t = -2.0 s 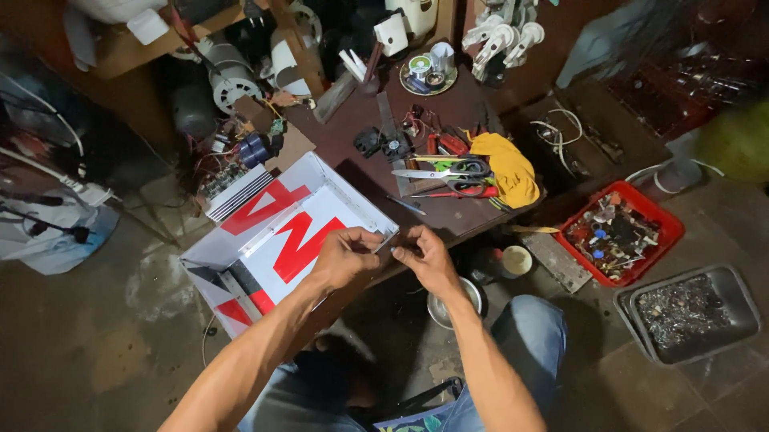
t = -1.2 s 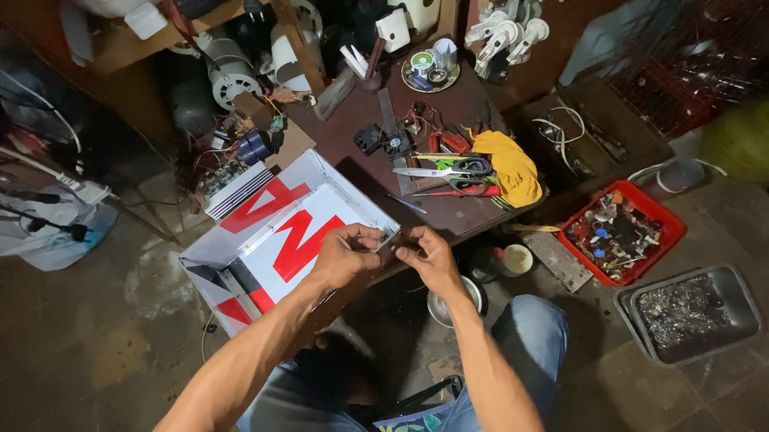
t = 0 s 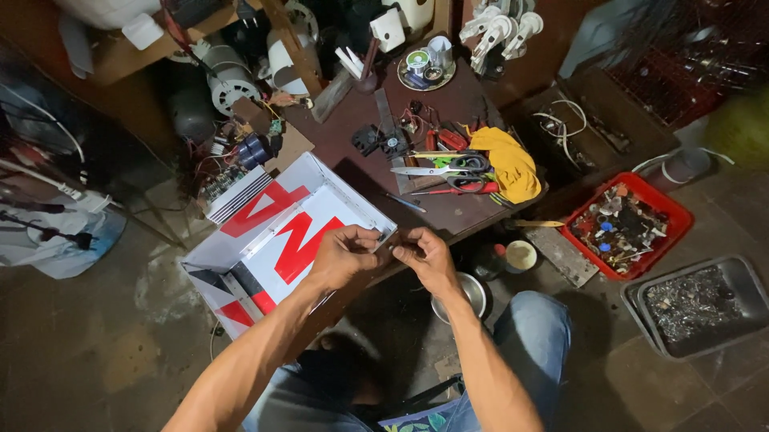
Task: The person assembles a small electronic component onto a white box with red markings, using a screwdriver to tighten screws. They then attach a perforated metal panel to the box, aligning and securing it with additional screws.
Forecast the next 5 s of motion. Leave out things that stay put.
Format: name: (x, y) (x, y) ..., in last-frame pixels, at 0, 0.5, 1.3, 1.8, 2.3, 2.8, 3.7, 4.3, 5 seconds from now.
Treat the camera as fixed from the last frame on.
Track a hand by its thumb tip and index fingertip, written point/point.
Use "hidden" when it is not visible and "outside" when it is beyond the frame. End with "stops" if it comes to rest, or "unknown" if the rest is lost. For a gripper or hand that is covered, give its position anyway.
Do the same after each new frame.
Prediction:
small electronic socket component: (384, 244) (384, 242) (383, 243) (383, 243) (383, 243) (383, 244) (374, 229) stops
left hand: (384, 266)/(383, 238) (383, 265)/(382, 239) (383, 265)/(383, 238) (382, 265)/(384, 239) (384, 266)/(385, 238) (384, 266)/(384, 240) (371, 306)/(357, 250) (357, 265)/(351, 246) (210, 283)/(177, 292)

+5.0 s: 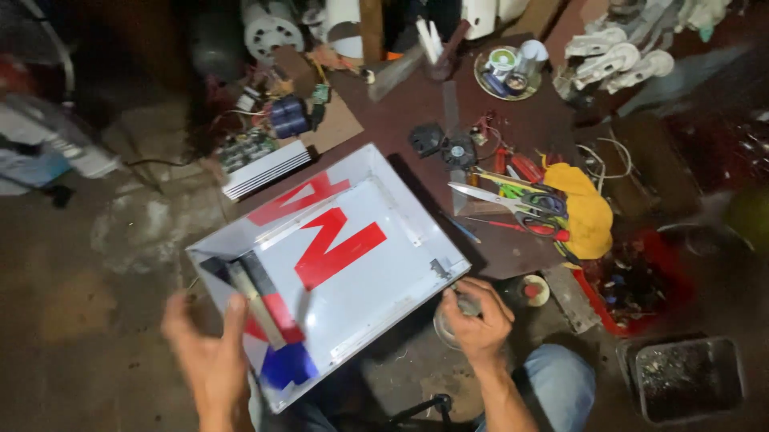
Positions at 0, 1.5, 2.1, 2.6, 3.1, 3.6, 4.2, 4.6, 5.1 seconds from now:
white box with red markings: (327, 270) (339, 309) (339, 310) (340, 310) (341, 312) (334, 307) stops
small electronic socket component: (440, 269) (463, 282) (461, 284) (462, 285) (462, 283) (458, 276) hidden hidden hidden
left hand: (234, 300)/(181, 295) (294, 405)/(211, 399) (284, 403)/(208, 383) (294, 404)/(213, 390) (291, 411)/(209, 367) (283, 391)/(205, 346) (286, 392)/(197, 351) (277, 389)/(198, 347) (273, 382)/(196, 342)
right hand: (449, 291)/(457, 287) (471, 303)/(471, 288) (472, 306)/(471, 292) (472, 308)/(473, 293) (472, 307)/(472, 294) (458, 287)/(461, 267) (473, 278)/(449, 277) (466, 281)/(449, 282) (464, 278)/(446, 276)

